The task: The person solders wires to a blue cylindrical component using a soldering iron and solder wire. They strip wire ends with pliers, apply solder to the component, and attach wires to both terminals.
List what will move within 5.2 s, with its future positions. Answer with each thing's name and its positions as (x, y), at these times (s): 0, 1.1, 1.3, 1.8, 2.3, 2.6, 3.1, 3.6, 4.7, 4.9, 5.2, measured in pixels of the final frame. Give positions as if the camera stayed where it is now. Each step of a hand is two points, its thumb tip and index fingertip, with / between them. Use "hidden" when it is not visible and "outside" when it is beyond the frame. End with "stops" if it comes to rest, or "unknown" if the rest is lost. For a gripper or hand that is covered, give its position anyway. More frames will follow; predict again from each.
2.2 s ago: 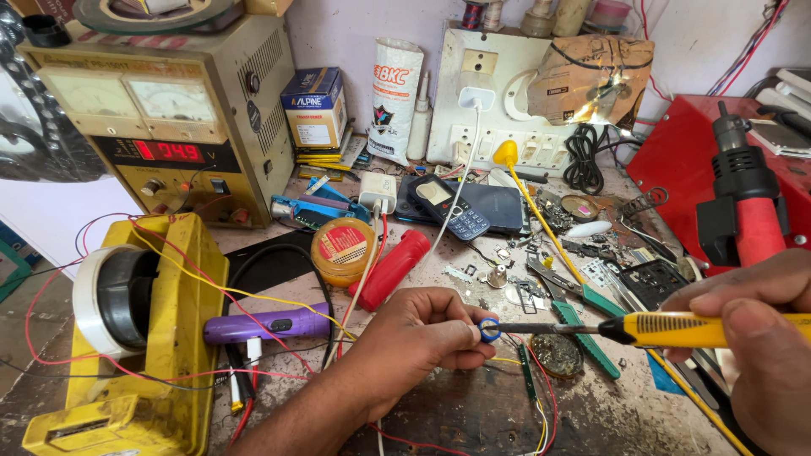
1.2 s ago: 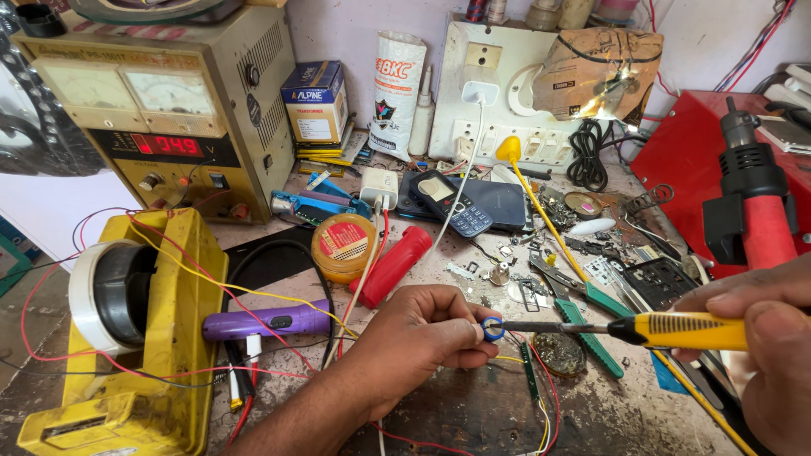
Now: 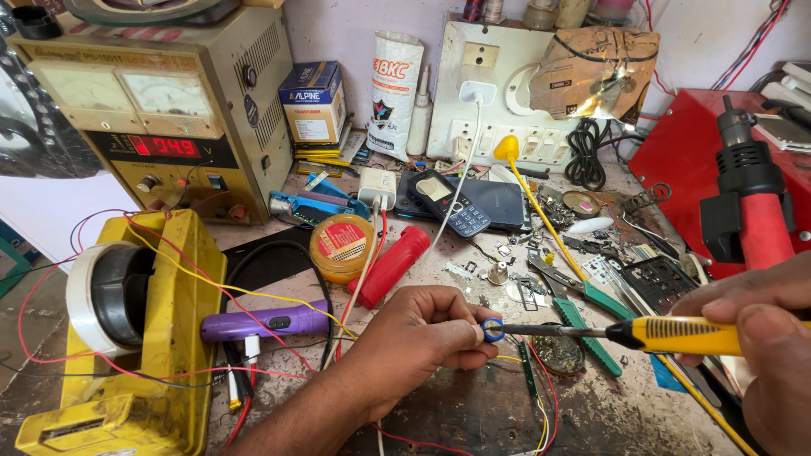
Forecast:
yellow soldering iron: (678, 334) (678, 331) (677, 333) (679, 338) (718, 310) (658, 280) (709, 258) (666, 283) (610, 299) (611, 299) (673, 294)
blue cylindrical battery: (492, 331) (493, 331) (491, 331) (493, 333) (494, 335) (490, 332) (491, 329) (440, 286) (471, 315) stops
left hand: (477, 330)/(467, 339) (476, 330)/(466, 339) (476, 330)/(466, 339) (478, 332)/(470, 341) (480, 333)/(471, 342) (476, 330)/(469, 339) (478, 324)/(474, 335) (420, 273)/(423, 281) (459, 308)/(455, 317) stops
right hand: (762, 304)/(722, 295) (771, 299)/(725, 294) (766, 301)/(723, 297) (765, 313)/(722, 302) (801, 295)/(746, 285) (741, 303)/(709, 270) (720, 235)/(733, 234) (662, 274)/(663, 269) (603, 292)/(608, 285) (605, 292)/(609, 284) (685, 280)/(696, 284)

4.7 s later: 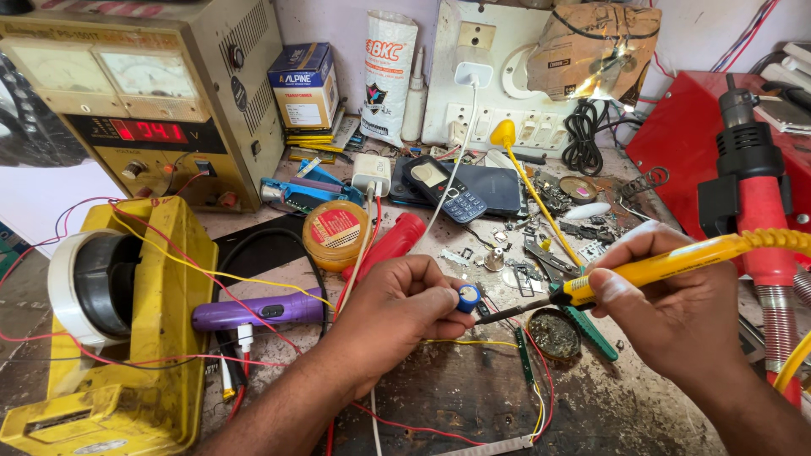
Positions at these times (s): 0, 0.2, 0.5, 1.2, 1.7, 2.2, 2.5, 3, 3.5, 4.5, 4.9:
yellow soldering iron: (608, 281) (609, 282) (672, 275) (652, 291) (653, 291) (654, 295) (650, 297) (649, 299) (661, 300) (668, 292) outside
right hand: (601, 275)/(606, 268) (603, 274)/(607, 267) (686, 261)/(697, 265) (677, 279)/(693, 273) (676, 279)/(693, 268) (678, 283)/(700, 271) (669, 285)/(692, 272) (669, 291)/(691, 273) (679, 291)/(703, 275) (703, 282)/(710, 277) outside/(808, 206)

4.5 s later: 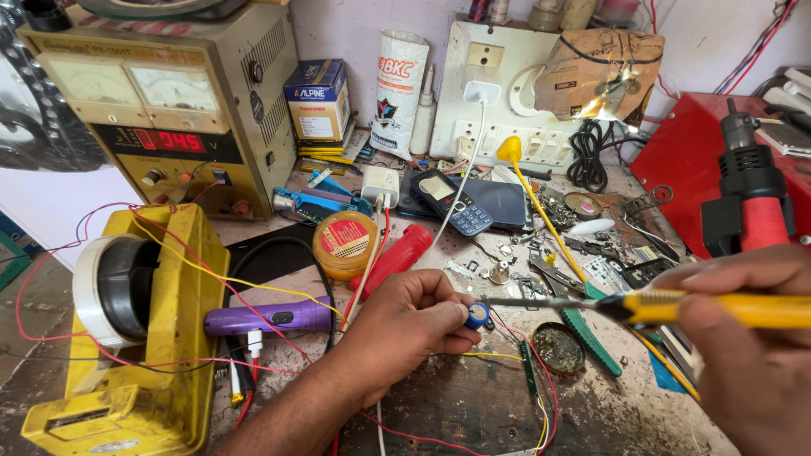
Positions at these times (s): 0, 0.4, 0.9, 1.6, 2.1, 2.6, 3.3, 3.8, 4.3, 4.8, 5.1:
yellow soldering iron: (668, 307) outside (742, 175) (700, 203) stops
blue cylindrical battery: (476, 315) (478, 318) (479, 327) (471, 308) (540, 304) (561, 287) (601, 268) (608, 268) (571, 294) (502, 328) (489, 347)
thin red wire: (512, 332) (512, 332) (512, 332) (512, 332) (512, 332) (523, 322) (527, 305) (509, 319) (505, 292) (486, 282) (497, 293)
left hand: (462, 306)/(459, 316) (466, 310)/(464, 316) (474, 319)/(466, 320) (466, 293)/(467, 294) (497, 336)/(501, 281) (500, 334)/(504, 316) (502, 325)/(503, 316) (490, 319)/(487, 322) (477, 297)/(482, 304) (459, 275)/(468, 289) (474, 285)/(484, 302)
right hand: (702, 297)/(710, 292) outside/(806, 226) (705, 181)/(731, 185) (470, 340)/(464, 297) (554, 304)/(525, 288) (579, 283)/(553, 277) (621, 266)/(585, 264) (632, 261)/(585, 259) (583, 281)/(568, 264) (522, 342)/(503, 320) (518, 347)/(503, 303)

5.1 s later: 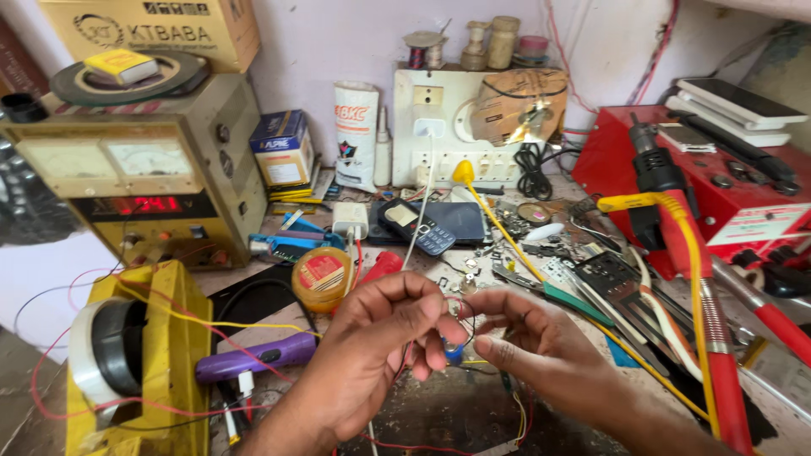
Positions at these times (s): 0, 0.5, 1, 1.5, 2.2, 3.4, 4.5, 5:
blue cylindrical battery: (455, 351) (504, 368) (504, 368) (451, 351) (455, 336) (458, 301) hidden (480, 313)
green-handled wire stripper pliers: (542, 293) (542, 293) (535, 298) (548, 311) (597, 257) (482, 353) stops
thin red wire: (454, 301) (467, 329) (468, 320) (451, 296) (449, 297) (444, 288) (453, 309) (454, 319)
left hand: (428, 297)/(441, 311) (455, 336)/(463, 344) (444, 317)/(456, 319) (428, 295)/(438, 299) (427, 296)/(443, 297) (425, 303)/(429, 304) (443, 319)/(447, 335) (450, 335)/(443, 336)
right hand: (478, 346)/(463, 309) (484, 338)/(469, 330) (540, 330)/(549, 284) (553, 320)/(565, 296) (604, 255)/(575, 250) (504, 384)/(470, 373) (513, 419)/(470, 354) (526, 415)/(469, 351)

